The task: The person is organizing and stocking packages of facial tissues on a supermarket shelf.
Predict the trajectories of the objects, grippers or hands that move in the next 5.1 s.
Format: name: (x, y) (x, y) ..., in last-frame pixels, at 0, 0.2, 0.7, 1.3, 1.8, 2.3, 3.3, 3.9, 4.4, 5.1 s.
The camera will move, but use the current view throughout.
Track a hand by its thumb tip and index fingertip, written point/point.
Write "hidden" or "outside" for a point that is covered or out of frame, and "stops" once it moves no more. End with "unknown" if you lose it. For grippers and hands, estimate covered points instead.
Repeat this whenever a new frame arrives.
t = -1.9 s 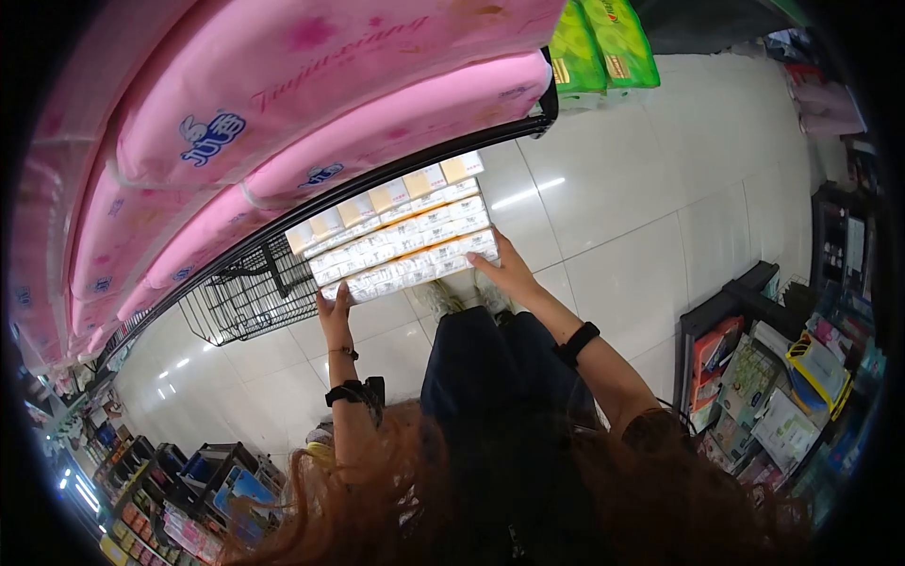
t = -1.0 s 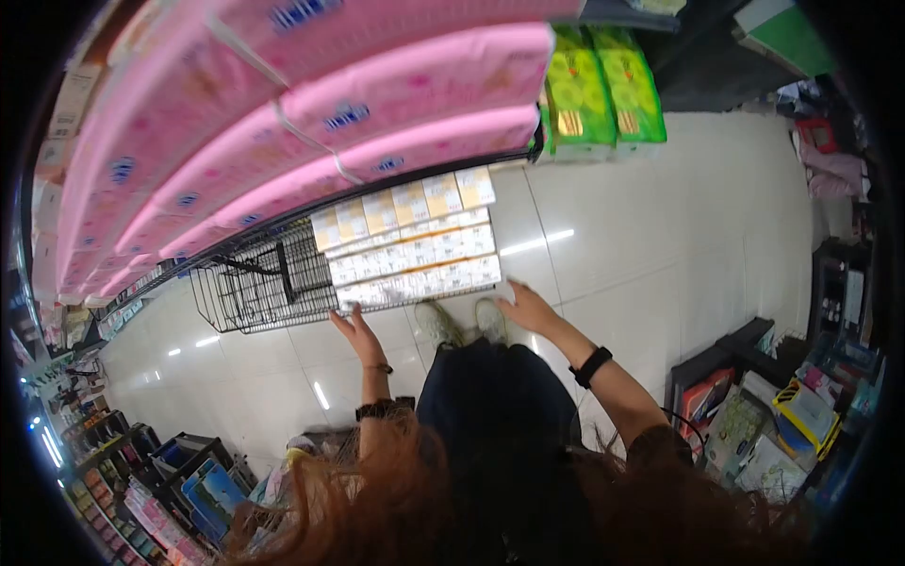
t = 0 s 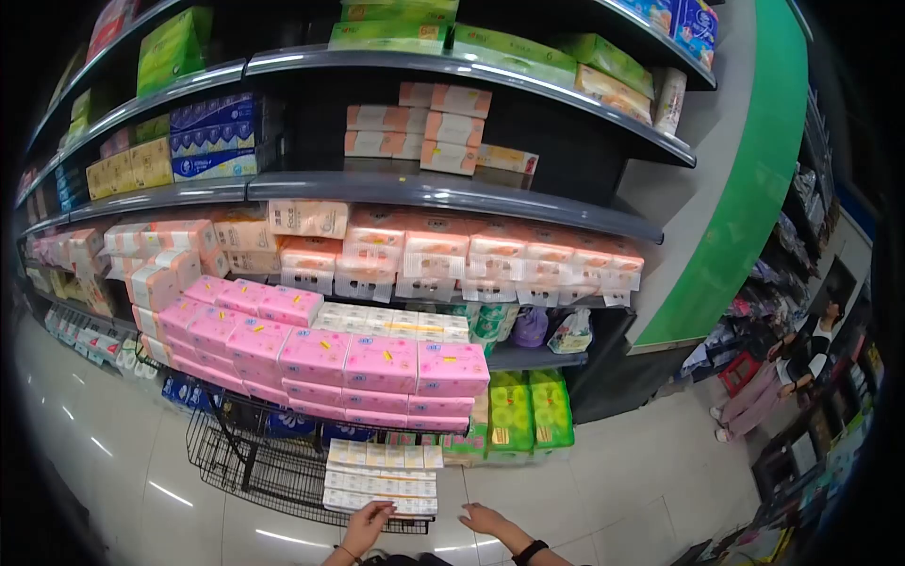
long orange and white Face tissue pack: (506, 158) (506, 158) (506, 158) (506, 158) (516, 135) (512, 137) (640, 205) (614, 479) (448, 511) (403, 479)
left hand: (384, 500)/(387, 496) (404, 498)/(406, 494) (558, 459)/(555, 454) (539, 366)/(534, 365) (499, 358)/(489, 358) (494, 359)/(485, 364) (600, 402)/(583, 410) (534, 534)/(533, 502) (417, 522)/(417, 520) (387, 488)/(385, 491)
right hand: (459, 506)/(463, 494) (482, 505)/(485, 492) (620, 397)/(616, 384) (604, 208)/(595, 196) (528, 147)/(524, 132) (519, 154)/(522, 135) (652, 207)/(657, 187) (594, 444)/(568, 443) (481, 498)/(475, 496) (454, 450)/(440, 443)

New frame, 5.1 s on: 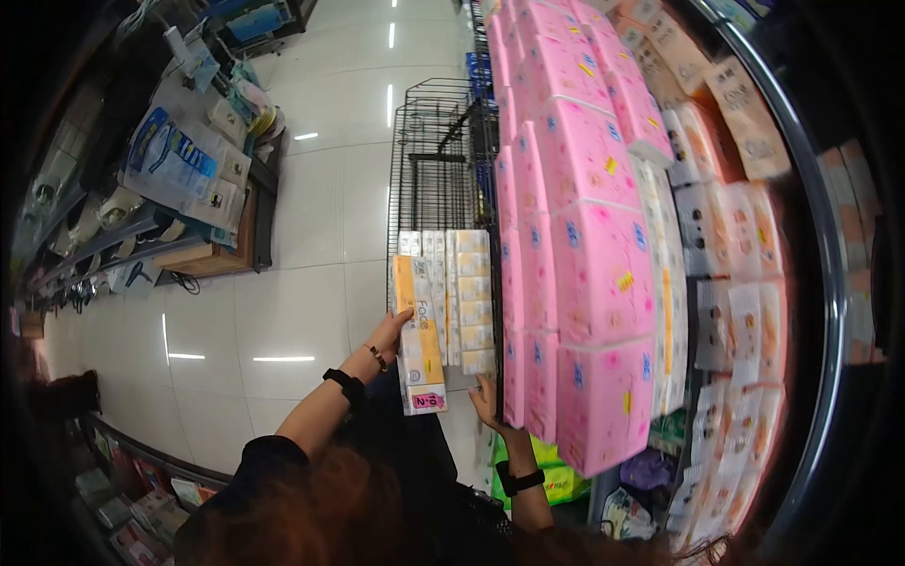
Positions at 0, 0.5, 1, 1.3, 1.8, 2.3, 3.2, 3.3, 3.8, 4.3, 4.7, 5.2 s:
long orange and white Face tissue pack: (417, 334) (429, 284) (433, 279) (432, 278) (432, 275) (432, 271) (504, 286) (422, 264) stops
left hand: (414, 311)/(413, 307) (439, 301)/(415, 280) (442, 308)/(420, 284) (441, 311)/(419, 285) (443, 316)/(422, 286) (441, 316)/(409, 288) (425, 320)/(410, 297) (407, 323)/(397, 305) (450, 348)/(449, 346) (468, 399)/(462, 383) (451, 402)/(447, 392) (491, 428)/(485, 413)
right hand: (474, 394)/(485, 375) (471, 343)/(494, 322) (471, 338)/(494, 317) (471, 336)/(495, 315) (471, 334)/(496, 314) (472, 335)/(497, 314) (476, 419)/(491, 402) (478, 444)/(489, 428) (722, 543)/(732, 511) unknown

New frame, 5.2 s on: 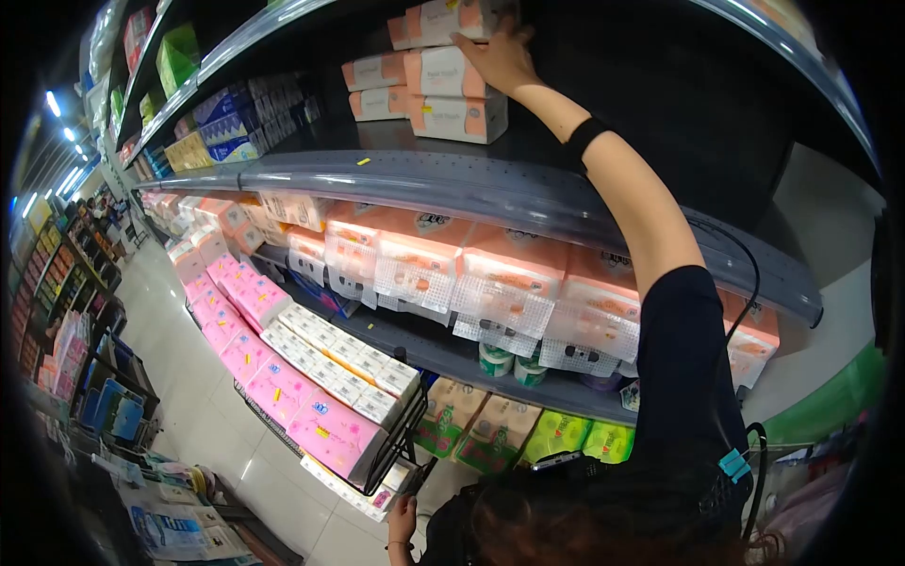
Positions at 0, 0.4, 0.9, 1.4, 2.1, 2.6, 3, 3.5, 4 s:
peach and white facial tissue pack: (455, 20) (387, 51) (121, 394) (249, 541) (263, 533) (257, 506) (225, 507) (214, 494) (222, 465)
peach and white facial tissue pack: (452, 72) (402, 131) (226, 386) hidden hidden (239, 520) (209, 506) (200, 491) (210, 467)
left hand: (415, 496)/(410, 493) (427, 494)/(423, 487) (428, 508)/(436, 503) outside/(298, 530) outside/(257, 547) (222, 523)/(244, 509) (185, 512)/(202, 499) (187, 494)/(195, 478) (193, 463)/(204, 455)
right hand: (461, 47)/(516, 22) (483, 82)/(527, 10) (417, 260)/(382, 147) (307, 557)/(240, 525) outside/(252, 499) (266, 533)/(244, 475) (209, 523)/(203, 481) (205, 511)/(205, 474) (206, 470)/(206, 429)

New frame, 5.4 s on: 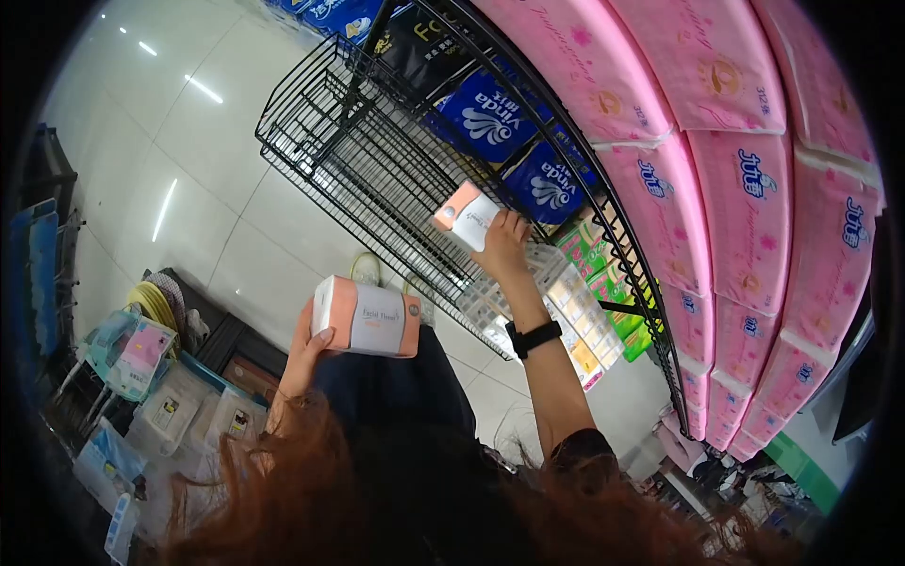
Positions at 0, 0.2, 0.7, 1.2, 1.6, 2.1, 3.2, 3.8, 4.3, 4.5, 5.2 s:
peach and white facial tissue pack: (478, 222) (485, 226) (487, 223) (495, 231) (486, 228) (496, 228) (503, 234) (494, 228) (452, 225) (455, 224) (476, 228)
peach and white facial tissue pack: (368, 318) (368, 321) (380, 325) (374, 325) (374, 294) (395, 301) (381, 290) (385, 301) (367, 299) (372, 295) (385, 293)
left hand: (329, 333)/(325, 300) (327, 333)/(324, 299) (341, 334)/(335, 301) (326, 325)/(329, 297) (324, 299)/(335, 264) (343, 311)/(346, 271) (340, 297)/(338, 264) (345, 312)/(339, 276) (325, 303)/(325, 274) (330, 301)/(329, 273) (338, 294)/(340, 267)
right hand: (481, 249)/(507, 211) (491, 250)/(512, 216) (467, 244)/(503, 207) (443, 246)/(451, 218) (470, 242)/(489, 204) (477, 234)/(472, 211) (408, 272)/(425, 230) (467, 241)/(494, 195) (468, 196)/(497, 211) (471, 208)/(485, 197) (449, 241)/(474, 193)

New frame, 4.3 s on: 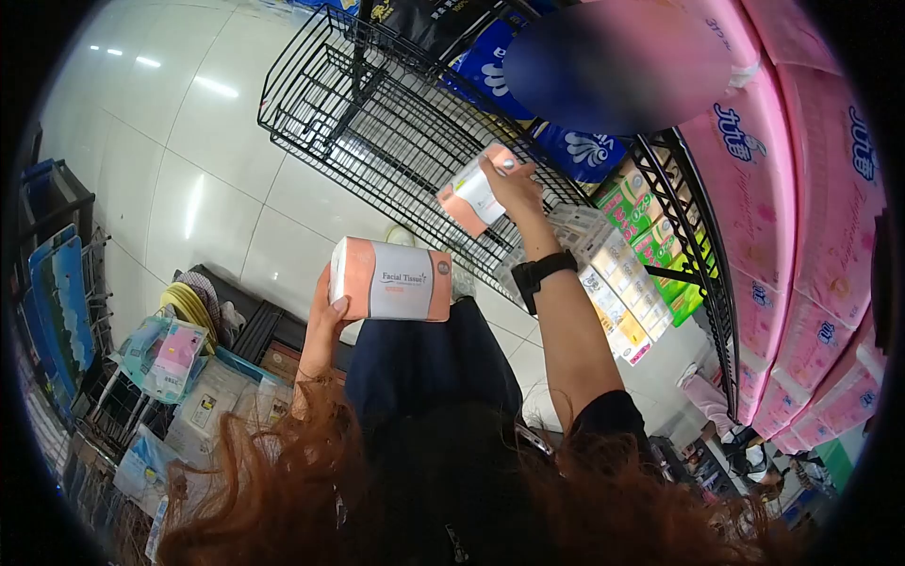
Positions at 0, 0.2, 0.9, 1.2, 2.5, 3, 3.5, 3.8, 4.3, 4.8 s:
peach and white facial tissue pack: (482, 190) (485, 188) (509, 191) (523, 197) (510, 169) stops
peach and white facial tissue pack: (392, 280) (397, 275) (410, 273) (414, 272) (511, 186) (530, 192) (546, 191) (556, 201) stops
left hand: (342, 292)/(345, 257) (348, 288)/(350, 255) (354, 282)/(359, 248) (358, 283)/(363, 247) (376, 238)/(397, 221) (382, 263)/(396, 248) (369, 274)/(385, 265) (370, 274)/(386, 265) (371, 273)/(387, 267) (383, 274)/(399, 267)
right hand: (497, 157)/(532, 170) (502, 170)/(517, 156) (482, 207)/(504, 153) (494, 209)/(524, 156) (503, 207)/(521, 143) (458, 196)/(453, 170) (507, 193)/(503, 174) (495, 201)/(488, 169) (512, 255)/(519, 247) (485, 240)/(496, 232)

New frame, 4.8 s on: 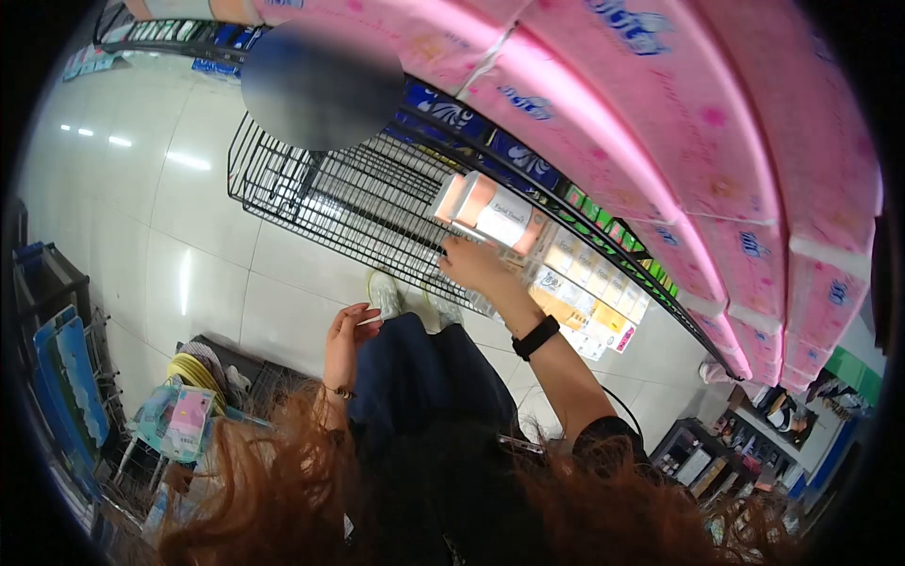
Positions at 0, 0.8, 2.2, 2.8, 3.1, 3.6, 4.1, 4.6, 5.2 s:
peach and white facial tissue pack: hidden hidden hidden hidden hidden hidden (829, 389) (796, 413) (823, 398)
left hand: (352, 312)/(366, 305) (516, 349)/(514, 340) (800, 509)/(791, 501) (817, 455)/(825, 443) (804, 414)/(805, 397) unknown
right hand: (438, 266)/(448, 257) (595, 437)/(602, 416) (863, 376)/(869, 358) unknown

